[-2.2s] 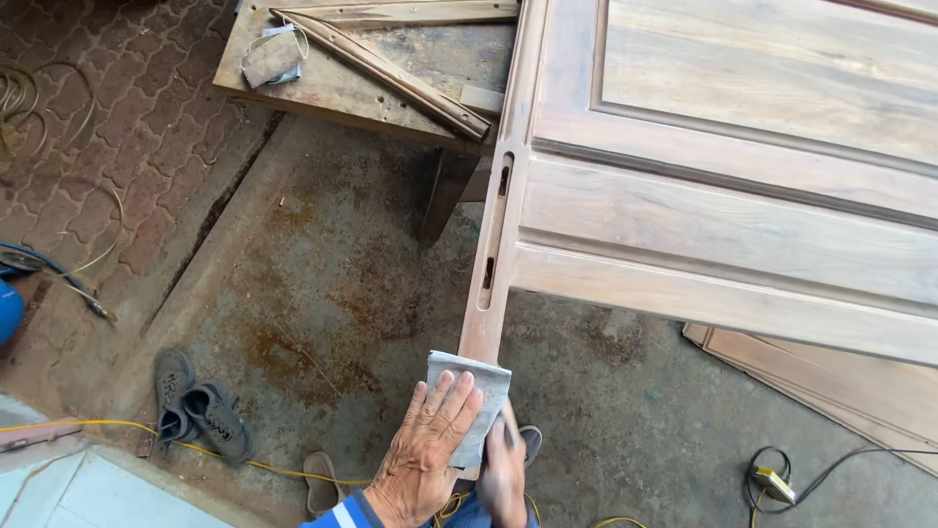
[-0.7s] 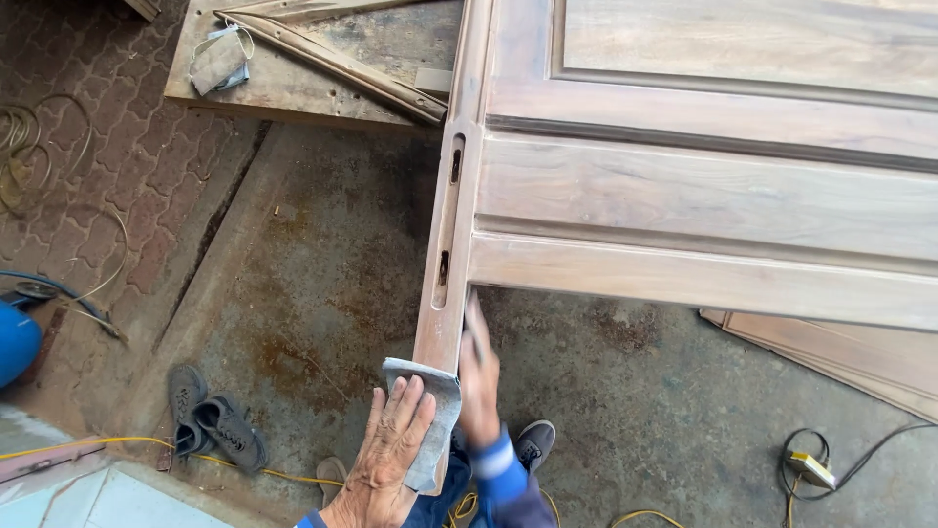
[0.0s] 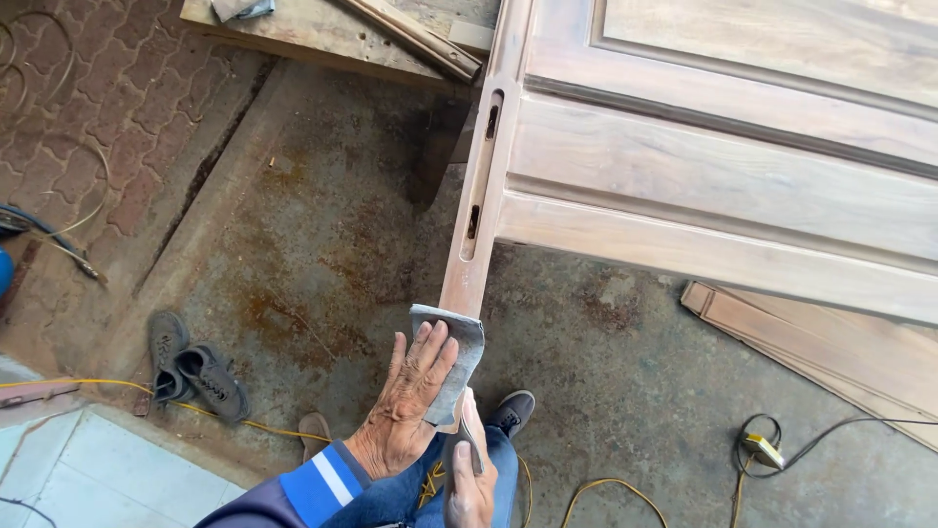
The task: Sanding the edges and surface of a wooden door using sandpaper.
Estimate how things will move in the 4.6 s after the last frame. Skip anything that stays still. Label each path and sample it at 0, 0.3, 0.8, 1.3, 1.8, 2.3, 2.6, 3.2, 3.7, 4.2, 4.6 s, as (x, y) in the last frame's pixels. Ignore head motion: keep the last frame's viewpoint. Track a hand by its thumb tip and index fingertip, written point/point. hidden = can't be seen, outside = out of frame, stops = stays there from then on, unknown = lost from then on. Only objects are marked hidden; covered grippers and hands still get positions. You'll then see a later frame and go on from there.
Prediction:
folded gray sandpaper: (450, 359) (444, 358) (445, 358) (445, 357) (445, 361) (447, 368) (450, 377) (451, 380) (464, 399) (512, 159) (490, 408)
folded pale gray sandpaper: (465, 437) (476, 408) (471, 417) (465, 435) (467, 440) (473, 430) (489, 400) (500, 292) (501, 314) (520, 388) (598, 302)
left hand: (440, 407)/(452, 342) (444, 405)/(446, 342) (441, 406)/(447, 343) (448, 408)/(448, 343) (447, 411)/(446, 346) (451, 419)/(447, 354) (446, 428)/(445, 362) (456, 425)/(450, 365) (476, 444)/(471, 394) (523, 204)/(518, 145) (495, 414)/(495, 395)
right hand: (463, 433)/(468, 393) (474, 408)/(470, 375) (474, 411)/(470, 381) (460, 436)/(460, 414) (461, 435)/(461, 413) (467, 423)/(467, 405) (478, 391)/(481, 365) (482, 319)/(487, 290) (494, 328)/(499, 298) (531, 385)/(528, 363) (591, 317)/(585, 282)

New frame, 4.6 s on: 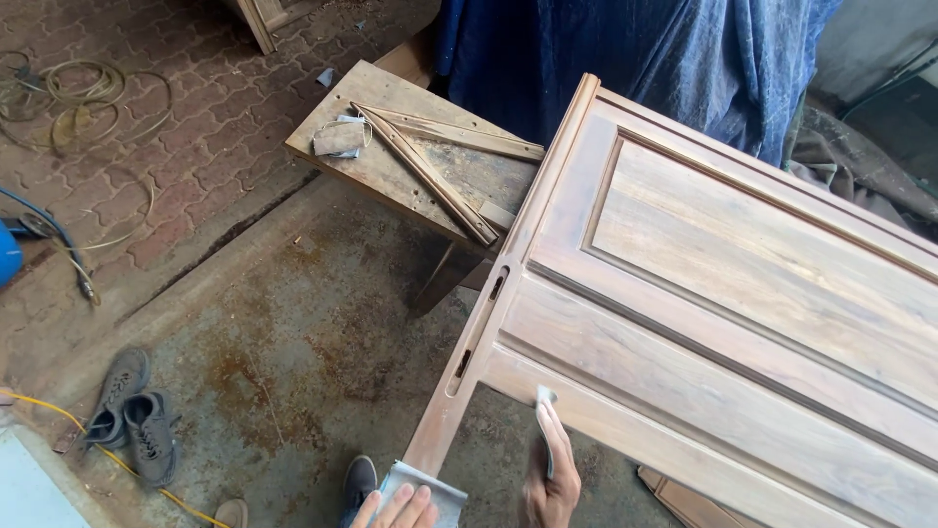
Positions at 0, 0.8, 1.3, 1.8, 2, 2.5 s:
folded gray sandpaper: (422, 499) (418, 366) (396, 330) (401, 281) (421, 252) (409, 304)
folded pale gray sandpaper: (545, 428) (486, 439) (459, 444) (454, 426) (449, 415) (454, 424)
left hand: (424, 507)/(432, 487) (411, 391)/(423, 361) (399, 336)/(414, 309) (395, 288)/(421, 268) (417, 271)/(433, 242) (404, 312)/(422, 291)

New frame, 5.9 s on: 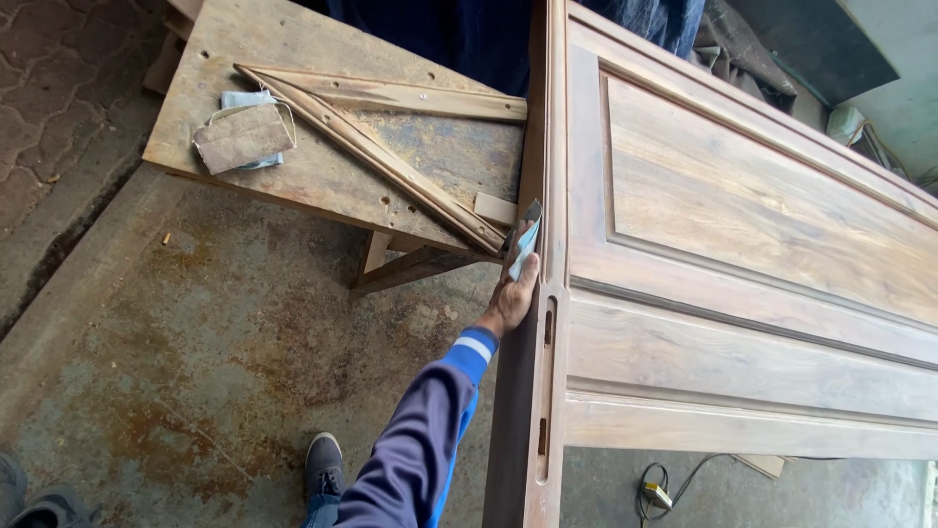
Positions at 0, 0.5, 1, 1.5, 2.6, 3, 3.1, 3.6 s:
folded gray sandpaper: (525, 241) (508, 242) outside outside outside outside outside outside
folded pale gray sandpaper: hidden hidden hidden outside outside outside outside (523, 510)
left hand: (530, 267)/(528, 240) (512, 269)/(510, 244) outside/(492, 505) outside outside outside outside outside

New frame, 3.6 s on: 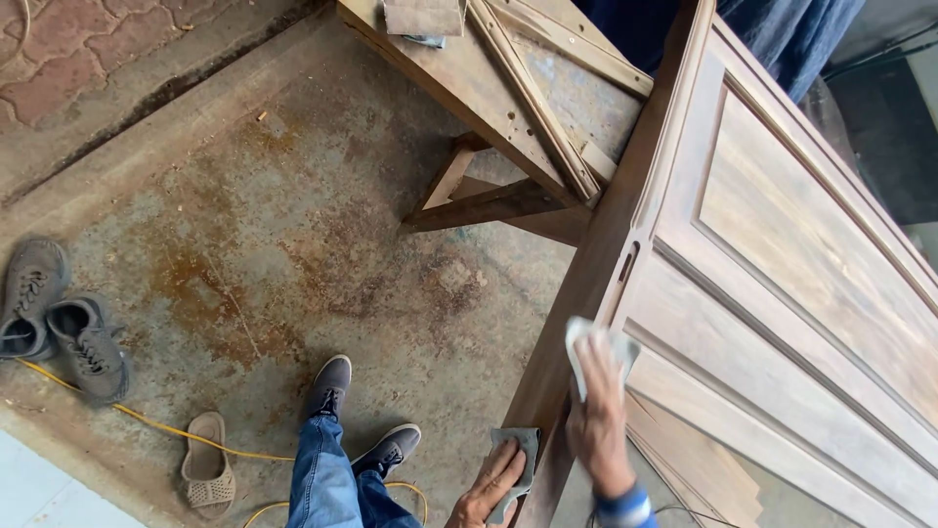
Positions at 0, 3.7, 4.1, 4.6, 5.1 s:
folded gray sandpaper: (513, 463) (565, 302) (504, 447) (520, 433) (530, 408)
folded pale gray sandpaper: (598, 355) hidden (573, 430) (571, 434) (572, 442)
left hand: (515, 491)/(521, 451) (558, 337)/(569, 304) (499, 475)/(513, 434) (515, 462)/(530, 419) (513, 444)/(540, 400)

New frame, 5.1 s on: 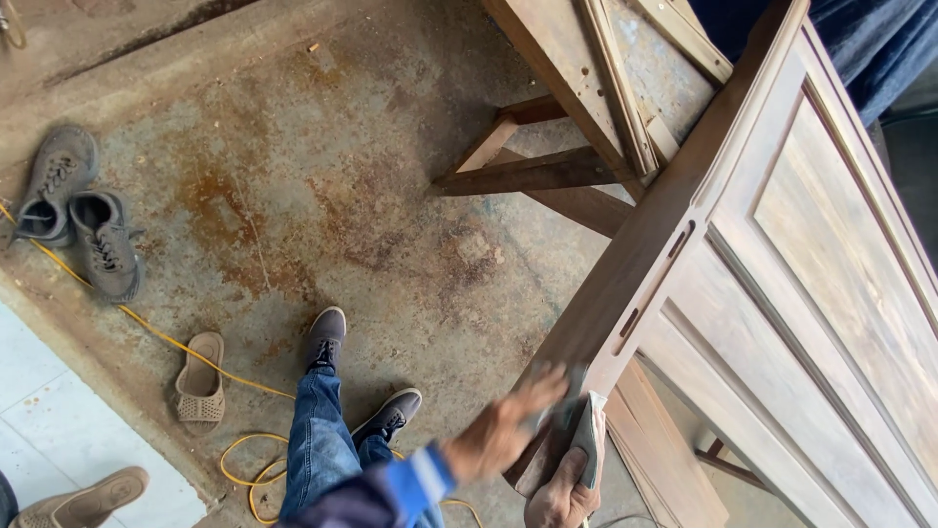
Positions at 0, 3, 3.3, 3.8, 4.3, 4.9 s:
folded gray sandpaper: (550, 393) (749, 35) (750, 69) (754, 90) (740, 82) (764, 62)
folded pale gray sandpaper: (589, 437) hidden hidden (700, 319) (778, 218) (751, 231)
left hand: (524, 429)/(563, 386) (751, 49)/(753, 27) (757, 76)/(747, 64) (769, 95)/(746, 87) (752, 83)/(738, 84) (766, 80)/(766, 58)

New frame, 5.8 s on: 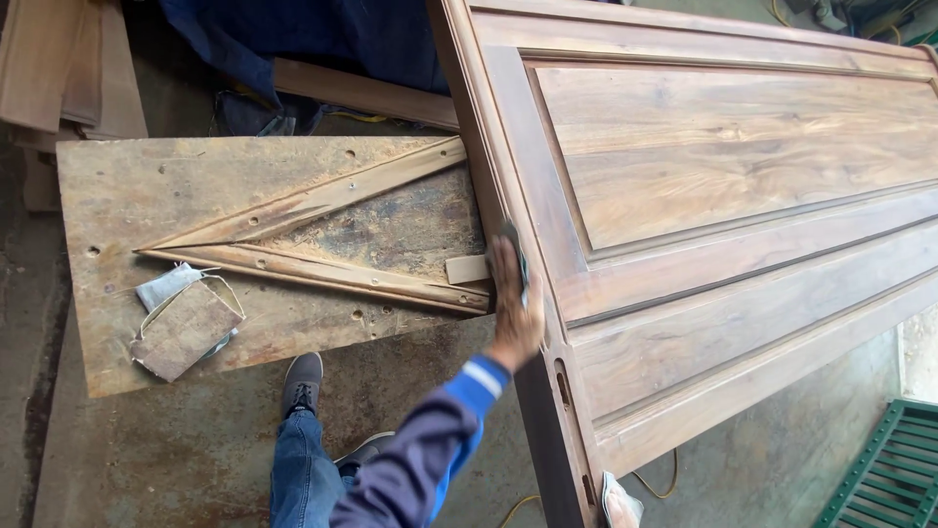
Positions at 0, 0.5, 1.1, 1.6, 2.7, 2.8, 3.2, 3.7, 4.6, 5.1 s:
folded gray sandpaper: (513, 261) (554, 339) (583, 235) (587, 274) (586, 250) (577, 242) (518, 238) (501, 240) stops
folded pale gray sandpaper: (620, 502) (621, 524) (578, 370) (592, 450) (613, 480) outside (589, 461) (580, 498) (525, 412) (530, 410)
left hand: (533, 273)/(504, 235) (572, 368)/(550, 320) (579, 266)/(593, 238) (577, 303)/(594, 274) (579, 281)/(597, 251) (569, 277)/(589, 241) (530, 267)/(537, 221) (502, 273)/(518, 224) (487, 263)/(510, 226) (485, 267)/(514, 233)
right hand: (600, 513)/(611, 480) outside/(611, 527) (561, 383)/(598, 364) (571, 430)/(597, 420) (597, 471)/(605, 453) outside/(632, 513) (567, 486)/(565, 440) outside/(548, 487) (520, 470)/(508, 429) (523, 475)/(515, 442)

